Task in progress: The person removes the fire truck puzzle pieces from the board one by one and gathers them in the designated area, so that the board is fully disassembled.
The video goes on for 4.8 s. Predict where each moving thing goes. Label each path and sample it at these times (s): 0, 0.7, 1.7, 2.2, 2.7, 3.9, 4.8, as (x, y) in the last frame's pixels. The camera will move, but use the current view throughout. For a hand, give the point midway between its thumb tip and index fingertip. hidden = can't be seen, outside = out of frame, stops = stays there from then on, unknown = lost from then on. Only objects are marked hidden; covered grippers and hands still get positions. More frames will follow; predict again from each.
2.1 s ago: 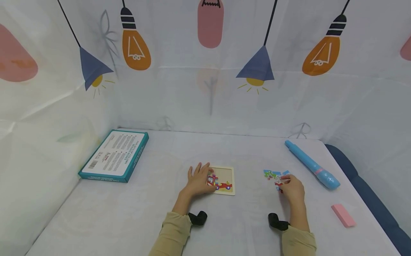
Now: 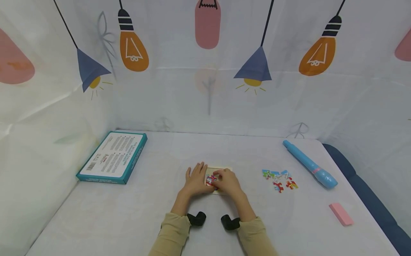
red and white puzzle piece with ladder: (210, 179) (212, 178) (251, 176) (261, 180) (268, 182) hidden (269, 183)
right hand: (213, 181) (215, 179) (254, 178) (266, 180) (274, 183) (255, 176) (239, 179)

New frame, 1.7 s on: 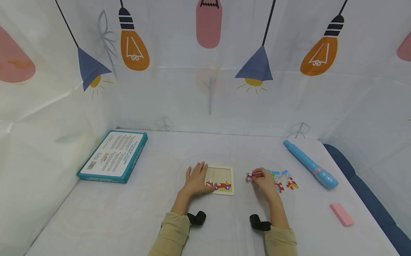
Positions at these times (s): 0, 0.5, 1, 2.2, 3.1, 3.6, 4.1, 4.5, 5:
red and white puzzle piece with ladder: (252, 176) (262, 180) (269, 183) hidden (269, 184) stops
right hand: (255, 178) (267, 180) (274, 183) (256, 176) (239, 179) (231, 183) (229, 189) stops

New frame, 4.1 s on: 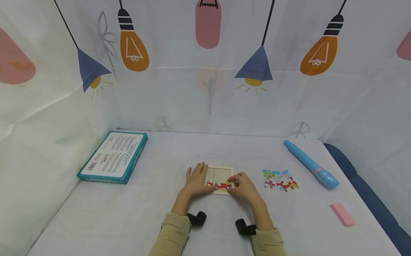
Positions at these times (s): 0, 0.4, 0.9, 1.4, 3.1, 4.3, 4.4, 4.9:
red and yellow corner puzzle piece with front wheel: (227, 186) (228, 186) (228, 185) (242, 181) (284, 187) (299, 194) stops
right hand: (229, 189) (229, 190) (229, 187) (243, 182) (289, 188) (304, 195) (302, 192) (280, 179)

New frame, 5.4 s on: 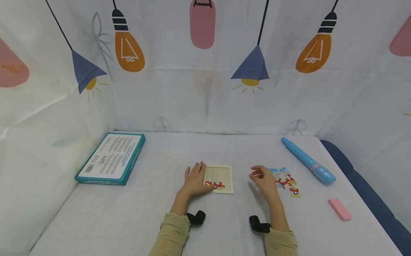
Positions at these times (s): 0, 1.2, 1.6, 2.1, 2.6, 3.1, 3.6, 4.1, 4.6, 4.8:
red puzzle piece with blue wheel: (218, 186) (217, 185) (218, 184) (224, 179) (249, 177) (271, 184) (281, 190) stops
right hand: (253, 173) (218, 188) (219, 189) (226, 182) (251, 178) (273, 186) (286, 191) (290, 191) (275, 177) (265, 173)

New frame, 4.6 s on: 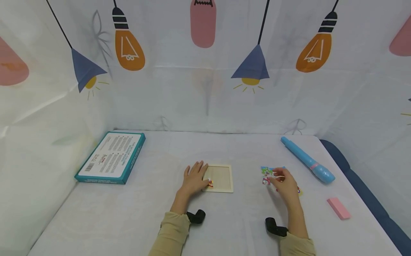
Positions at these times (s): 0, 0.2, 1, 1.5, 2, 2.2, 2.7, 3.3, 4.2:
red and yellow corner puzzle piece with truck rear: (211, 183) (211, 183) (211, 183) (211, 183) (208, 183) (209, 184) (210, 183) (232, 179) (270, 189)
right hand: (274, 176) (265, 172) (237, 173) (224, 177) (210, 184) (210, 185) (211, 181) (234, 177) (273, 188)

